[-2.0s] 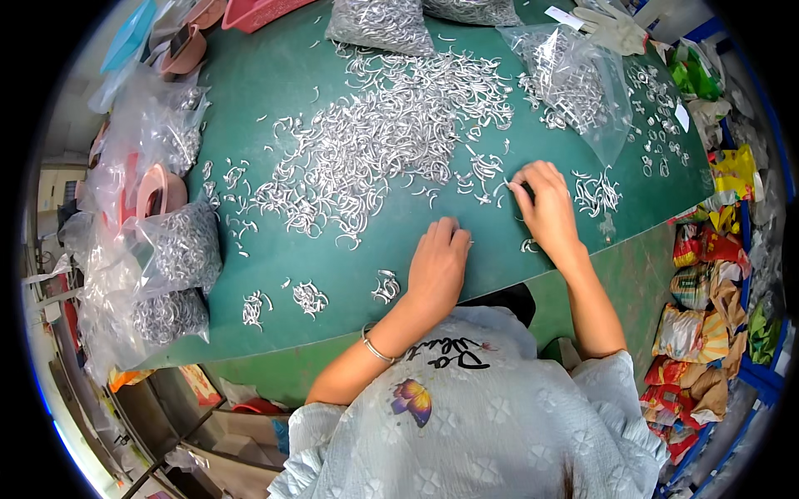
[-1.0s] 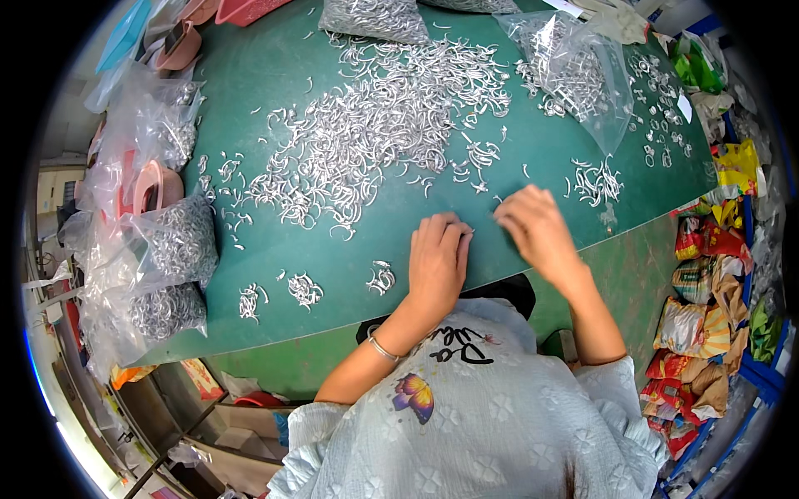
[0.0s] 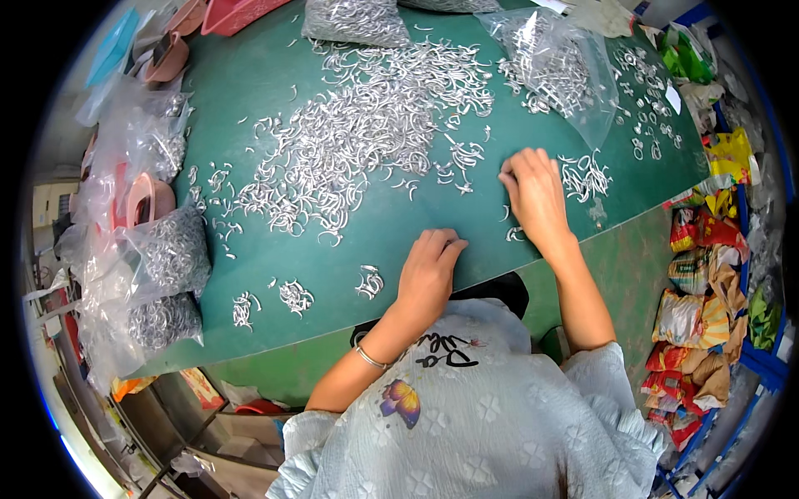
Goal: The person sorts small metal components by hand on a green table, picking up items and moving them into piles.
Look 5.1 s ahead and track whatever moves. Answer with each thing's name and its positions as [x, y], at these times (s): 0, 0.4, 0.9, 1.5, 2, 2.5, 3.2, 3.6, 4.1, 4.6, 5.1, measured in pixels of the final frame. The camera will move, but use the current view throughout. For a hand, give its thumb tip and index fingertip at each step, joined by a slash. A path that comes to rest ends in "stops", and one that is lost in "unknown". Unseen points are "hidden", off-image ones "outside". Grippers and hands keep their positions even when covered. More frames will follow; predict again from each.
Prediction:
left hand: [451, 254]/[462, 240] [470, 252]/[474, 229] [465, 253]/[462, 223] [472, 254]/[475, 236] [459, 266]/[465, 241] [466, 253]/[470, 228] [464, 258]/[464, 229] [468, 252]/[469, 234] [465, 254]/[462, 234] [465, 253]/[465, 233] [450, 190]/[446, 178]
right hand: [499, 178]/[507, 173] [470, 196]/[472, 184] [486, 191]/[495, 186] [490, 157]/[495, 157] [515, 165]/[515, 160] [499, 150]/[505, 147] [480, 196]/[482, 191] [459, 164]/[460, 159] [494, 167]/[497, 166] [474, 171]/[482, 164] [472, 134]/[480, 128]

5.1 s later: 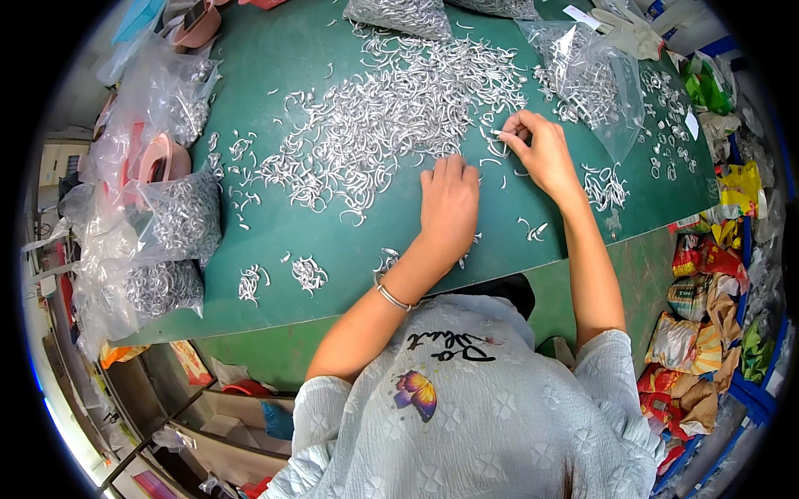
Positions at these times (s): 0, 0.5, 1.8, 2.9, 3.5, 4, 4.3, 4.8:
left hand: [474, 185]/[471, 173] [464, 192]/[463, 187] [512, 225]/[518, 210] [509, 231]/[524, 213] [489, 214]/[493, 207] [536, 210]/[537, 205] [534, 219]/[537, 206] [437, 226]/[439, 214]
right hand: [501, 134]/[509, 129] [517, 145]/[522, 141] [556, 215]/[552, 201] [536, 218]/[535, 209] [563, 202]/[562, 195] [572, 207]/[573, 198] [572, 206]/[573, 198] [490, 222]/[490, 213]

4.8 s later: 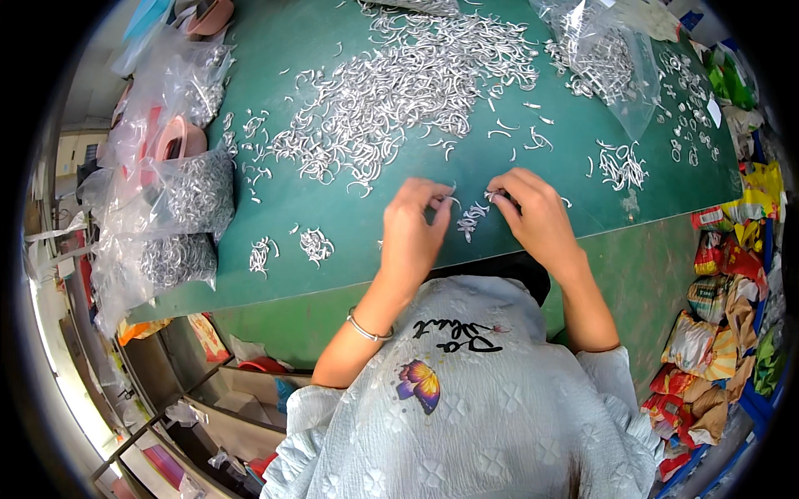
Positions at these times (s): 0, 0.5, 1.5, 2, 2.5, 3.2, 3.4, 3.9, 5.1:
dense bunch of curved silver metal pieces: [316, 245] [316, 245] [322, 244] [229, 233] [137, 224] hidden hidden hidden hidden
bunch of short silver metal pieces: [471, 221] [471, 221] [471, 221] [471, 221] [471, 221] [471, 221] hidden hidden [404, 294]
left hand: [443, 200]/[444, 188] [361, 240]/[355, 229] [347, 296]/[355, 273] [374, 266]/[403, 262] [127, 201]/[152, 213] [408, 306]/[427, 303] [419, 253]/[456, 258] [410, 250]/[457, 259] [391, 274]/[401, 298]
right hand: [498, 197]/[498, 188] [418, 218]/[411, 211] [325, 245]/[313, 218] [384, 326]/[358, 315] [382, 293]/[369, 292] [497, 232]/[488, 203] [453, 240]/[456, 199] [419, 243]/[402, 210] [476, 245]/[470, 239]

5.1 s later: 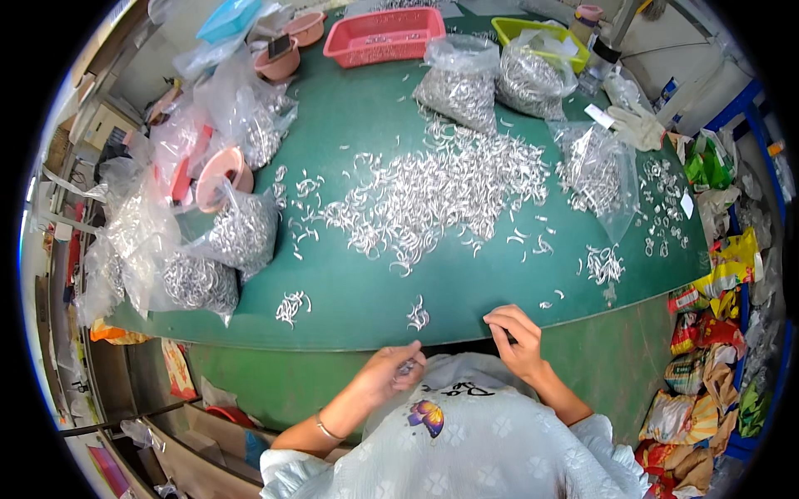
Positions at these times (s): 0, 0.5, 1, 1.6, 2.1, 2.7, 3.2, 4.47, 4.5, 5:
small bunch of curved silver metal pieces: [418, 316] [418, 316] [418, 316] [418, 316] [449, 257] [480, 194] [475, 167] hidden hidden hidden
bunch of short silver metal pieces: [406, 367] [503, 112] [450, 34] hidden hidden hidden hidden hidden hidden hidden
left hand: [415, 342]/[421, 363] [503, 95]/[516, 97] [448, 13]/[468, 26] [415, 344]/[426, 373] [427, 329]/[454, 336] [480, 171]/[496, 181] [467, 131]/[503, 139] [176, 219]/[185, 210] [175, 226]/[181, 216] [406, 265]/[402, 236]
right hand: [491, 324]/[488, 318] [493, 308]/[490, 300] [489, 308]/[489, 302] [486, 303]/[478, 288] [437, 377]/[421, 369] [485, 304]/[482, 294] [489, 305]/[487, 297] [501, 298]/[496, 291] [500, 298]/[495, 292] [421, 264]/[412, 235]

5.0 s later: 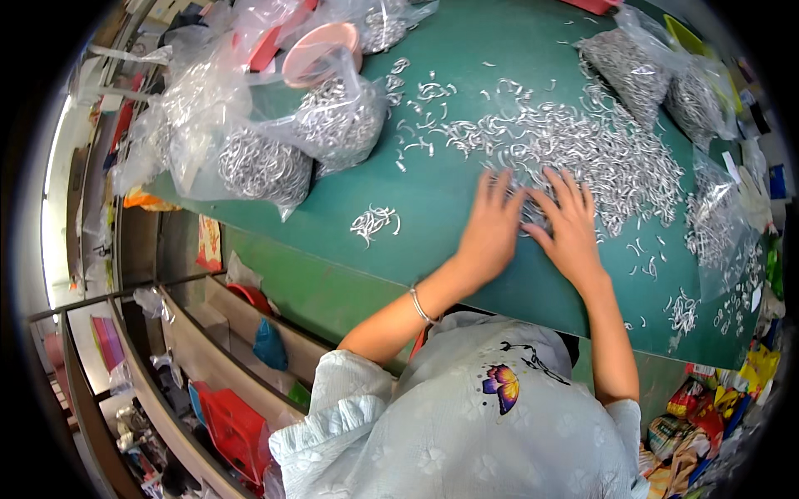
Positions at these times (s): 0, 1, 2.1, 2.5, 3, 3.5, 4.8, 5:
left hand: [513, 220]/[522, 187] [510, 235]/[511, 217] [492, 280]/[494, 268] [487, 266]/[482, 244] [470, 259]/[465, 235] [452, 259]/[460, 243] [500, 209]/[510, 199] [498, 215]/[499, 202]
right hand: [529, 225]/[533, 192] [539, 228]/[535, 218] [532, 234]/[537, 227] [507, 249]/[517, 240] [492, 270]/[493, 256] [550, 213]/[552, 203] [526, 217]/[530, 189] [579, 245]/[575, 231]

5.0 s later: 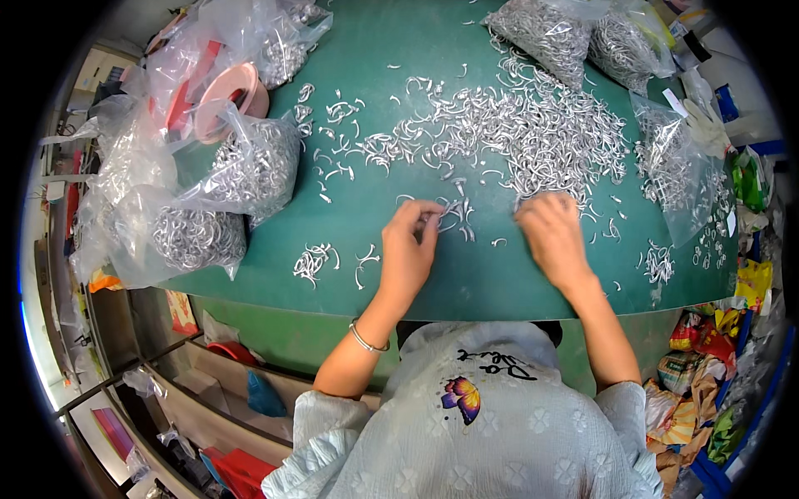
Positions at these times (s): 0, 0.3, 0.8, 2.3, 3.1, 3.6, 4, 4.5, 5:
left hand: [435, 219]/[434, 206] [414, 209]/[412, 184] [435, 242]/[430, 235] [422, 267]/[421, 251] [413, 274]/[401, 251] [404, 286]/[386, 267] [408, 286]/[394, 268] [409, 276]/[399, 266] [402, 281]/[388, 270]
right hand: [528, 227]/[521, 215] [491, 220]/[494, 205] [478, 214]/[473, 206] [491, 190]/[496, 184] [441, 235]/[445, 230] [425, 262]/[422, 250] [433, 257]/[431, 248] [430, 249]/[419, 235] [426, 269]/[421, 258]

